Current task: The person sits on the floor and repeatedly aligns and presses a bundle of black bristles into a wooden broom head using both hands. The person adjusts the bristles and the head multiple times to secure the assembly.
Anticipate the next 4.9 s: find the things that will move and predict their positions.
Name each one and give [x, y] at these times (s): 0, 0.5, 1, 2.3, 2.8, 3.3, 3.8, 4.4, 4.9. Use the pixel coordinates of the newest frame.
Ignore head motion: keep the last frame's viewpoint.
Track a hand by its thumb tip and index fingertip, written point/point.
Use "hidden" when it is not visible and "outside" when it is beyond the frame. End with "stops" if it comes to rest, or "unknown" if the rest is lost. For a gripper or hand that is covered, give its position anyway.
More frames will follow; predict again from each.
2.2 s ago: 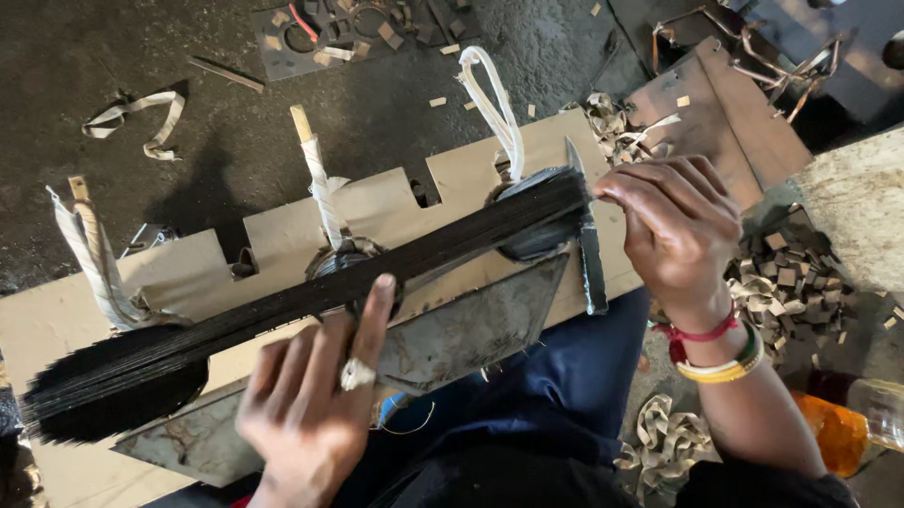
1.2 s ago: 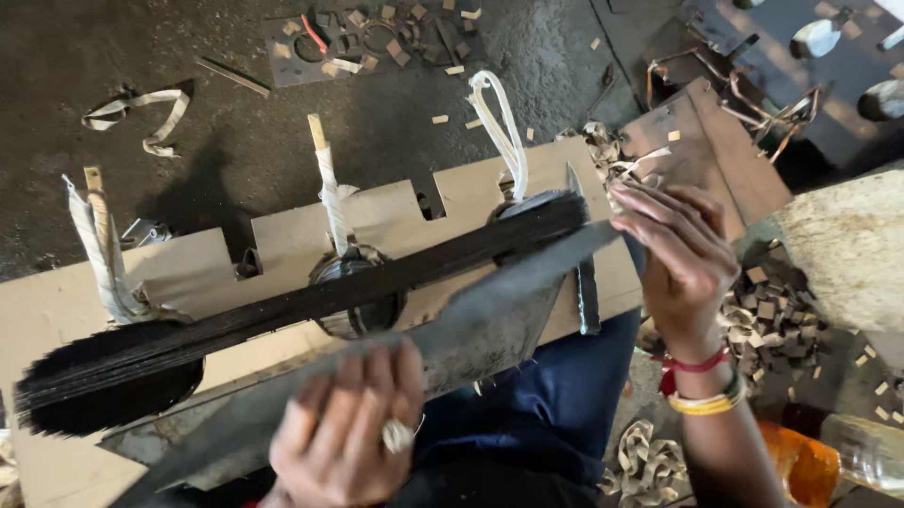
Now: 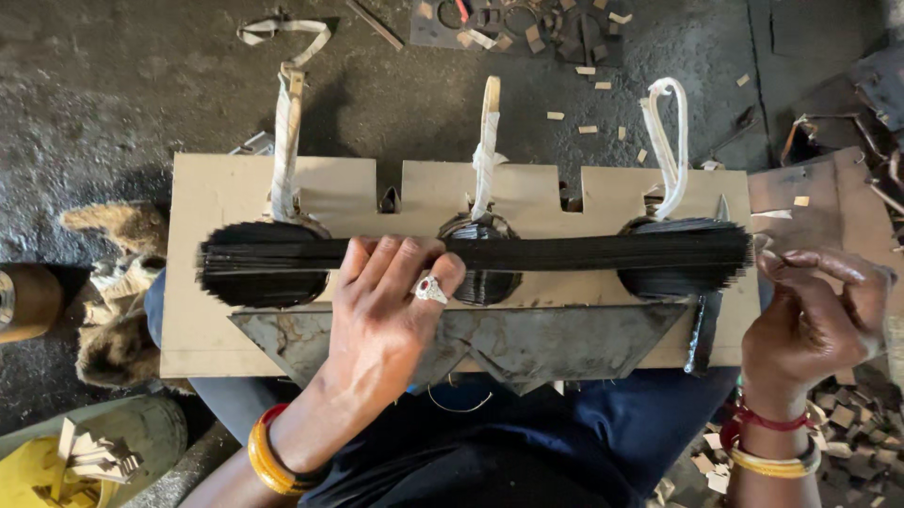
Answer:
thin grey notched steel strip: [483, 268] [490, 287] [488, 280] [473, 257] [451, 257] [458, 253] [456, 253] [468, 254] [472, 263]
left hand: [442, 291]/[451, 261] [458, 301]/[460, 287] [460, 285]/[461, 294] [444, 288]/[453, 248] [373, 283]/[372, 264] [363, 288]/[377, 257] [369, 281]/[372, 263] [385, 325]/[387, 304] [440, 383]/[425, 307]
right hand: [777, 275]/[766, 276] [783, 276]/[771, 274] [790, 267]/[775, 272] [789, 272]/[768, 266] [643, 302]/[655, 232] [576, 264]/[506, 260] [554, 253]/[485, 259] [546, 270]/[489, 251] [491, 375]/[507, 310]

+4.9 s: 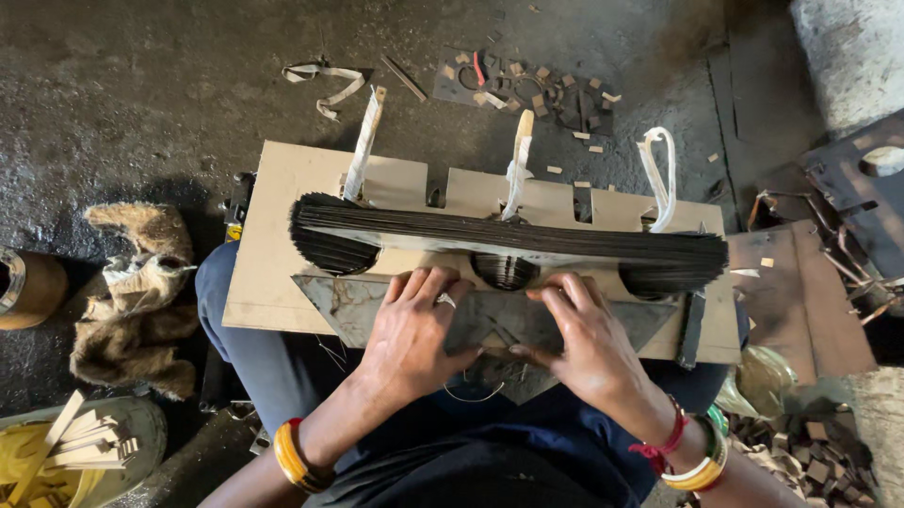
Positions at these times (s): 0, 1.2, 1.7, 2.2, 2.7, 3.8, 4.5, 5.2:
thin grey notched steel strip: [490, 313] [513, 327] [520, 304] [504, 253] [504, 290] [508, 279] [510, 264] [510, 263]
left hand: [473, 354]/[465, 285] [458, 356]/[476, 326] [286, 233]/[285, 224] [265, 217]/[270, 217] [265, 236]/[263, 234] [316, 248]/[302, 240] [319, 257]/[306, 245] [323, 259]/[306, 242]
right hand: [517, 351]/[534, 294] [551, 358]/[573, 330] [561, 321]/[564, 298] [526, 268]/[537, 252] [536, 302]/[529, 288] [549, 306]/[554, 280] [533, 263]/[543, 253] [529, 264]/[541, 253]

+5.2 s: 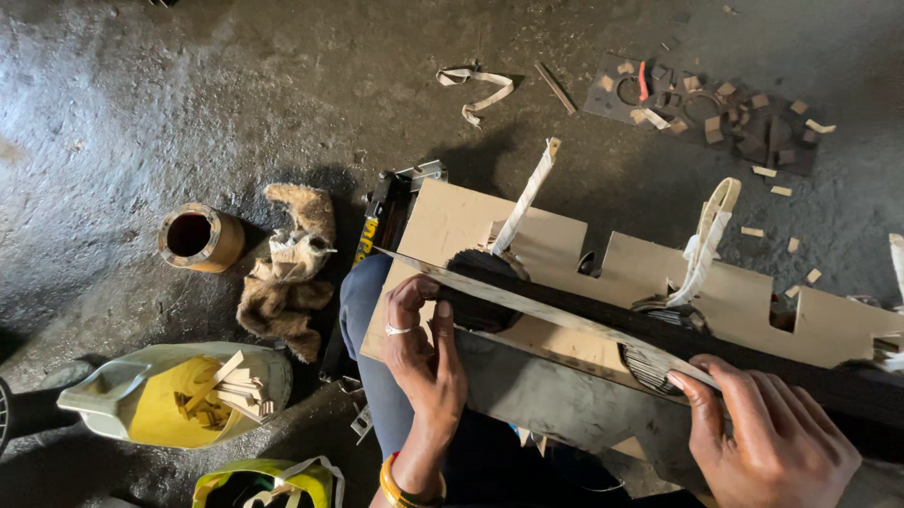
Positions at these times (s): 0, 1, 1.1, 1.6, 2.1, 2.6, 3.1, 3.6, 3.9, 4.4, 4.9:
left hand: [445, 303]/[432, 281] [444, 307]/[433, 284] [446, 308]/[434, 285] [445, 307]/[432, 284] [447, 302]/[434, 284] [443, 303]/[428, 283] [446, 306]/[431, 285] [452, 317]/[435, 301] stops

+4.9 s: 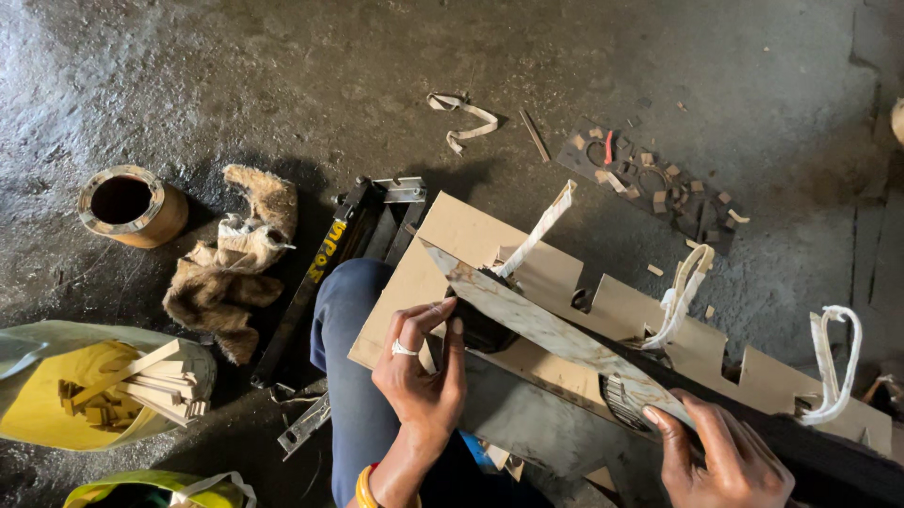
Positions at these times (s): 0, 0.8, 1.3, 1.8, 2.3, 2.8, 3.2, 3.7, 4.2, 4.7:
thin grey notched steel strip: [638, 381] [635, 387] [637, 378] [688, 396] [675, 399] [676, 394] [666, 392] [665, 399] [661, 395] [652, 388]
left hand: [454, 320]/[447, 306] [450, 317]/[444, 301] [449, 307]/[443, 296] [481, 292]/[490, 271] [479, 300]/[473, 305] [480, 304]/[479, 305] [481, 302]/[486, 309] [487, 306]/[500, 318] [494, 328]/[517, 319] [494, 325]/[511, 319]
right hand: [662, 407]/[681, 397] [660, 411]/[676, 402] [671, 419]/[678, 393] [706, 414]/[729, 402] [711, 421]/[725, 411] [716, 413]/[729, 410] [701, 422]/[715, 409] [743, 438]/[735, 421] [734, 430]/[738, 431] [725, 429]/[719, 422]

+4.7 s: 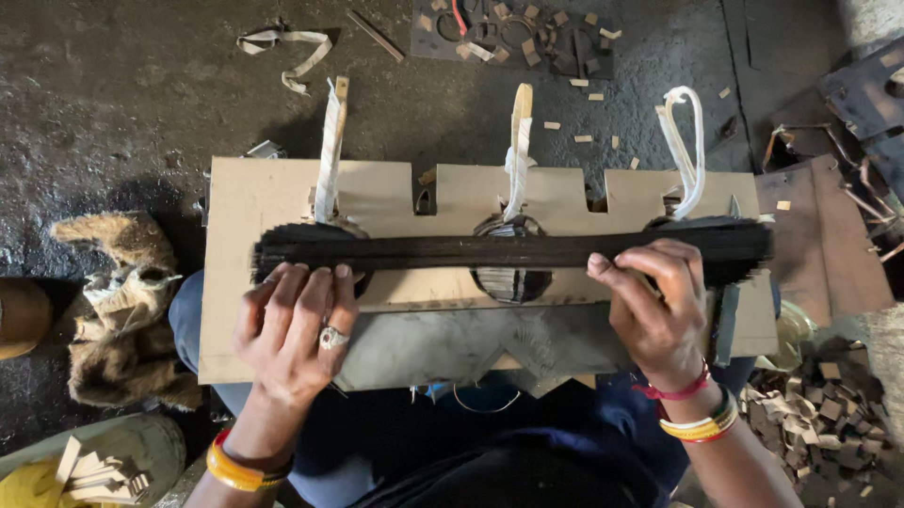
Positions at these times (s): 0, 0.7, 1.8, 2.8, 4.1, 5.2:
thin grey notched steel strip: [504, 332] [497, 324] [492, 332] [515, 274] [513, 273] [508, 276]
left hand: [336, 282]/[344, 268] [463, 364]/[446, 313] [436, 369]/[444, 340] [553, 304]/[576, 278] [507, 298]/[513, 262] [510, 304]/[517, 278]
right hand: [607, 261]/[592, 259] [556, 338]/[568, 291] [604, 343]/[602, 321] [797, 250]/[791, 243] [783, 251]/[753, 240] [764, 253]/[737, 249]

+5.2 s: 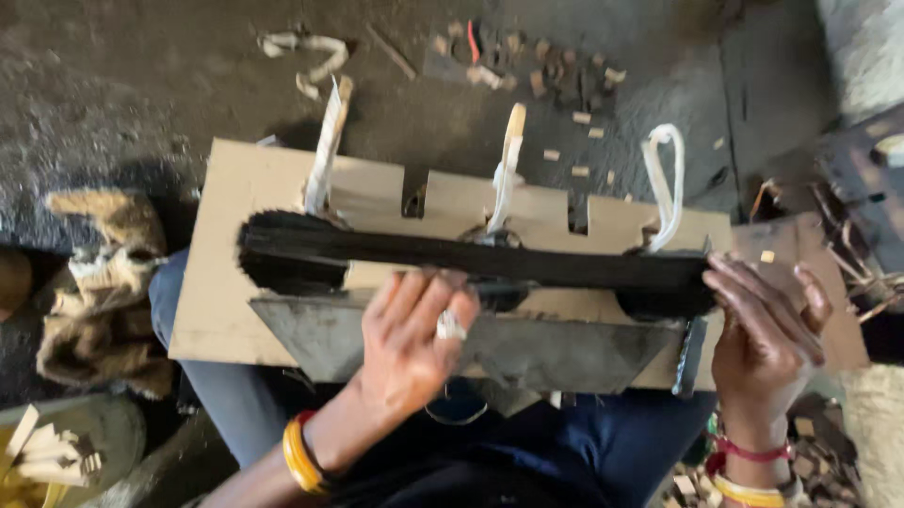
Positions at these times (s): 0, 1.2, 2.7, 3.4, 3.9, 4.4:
thin grey notched steel strip: [480, 279] [467, 258] [477, 274] [477, 274] [477, 274] hidden
thin grey notched steel strip: [473, 340] [473, 340] [473, 321] [484, 319] [501, 328] [535, 355]
left hand: [470, 303]/[477, 276] [357, 272]/[381, 246] [442, 373]/[442, 302] [453, 384]/[441, 312] [454, 394]/[437, 316] [287, 319]/[286, 317]
right hand: [739, 283]/[712, 276] [601, 271]/[525, 264] [536, 304]/[502, 279] [495, 381]/[516, 316] [506, 390]/[523, 312] [578, 382]/[582, 349]

